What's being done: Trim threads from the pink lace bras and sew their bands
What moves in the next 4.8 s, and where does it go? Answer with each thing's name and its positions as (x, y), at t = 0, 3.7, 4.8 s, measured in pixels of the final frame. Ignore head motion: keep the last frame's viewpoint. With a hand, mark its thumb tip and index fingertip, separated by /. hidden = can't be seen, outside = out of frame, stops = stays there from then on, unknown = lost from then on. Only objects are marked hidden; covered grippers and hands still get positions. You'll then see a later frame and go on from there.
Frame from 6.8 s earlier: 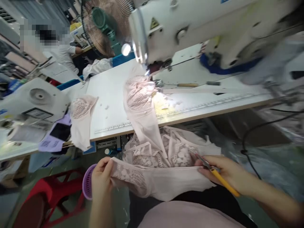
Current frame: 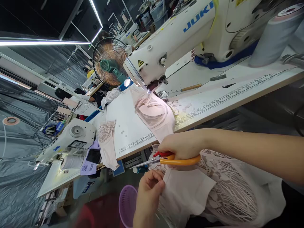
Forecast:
red and yellow handled scissors: (161, 160) (227, 189) hidden
pink lace bra: (195, 189) (205, 209) (178, 219)
left hand: (164, 181)/(161, 184) (187, 205)/(188, 202) (154, 213)/(149, 221)
right hand: (173, 163)/(174, 158) (215, 188)/(204, 179) unknown

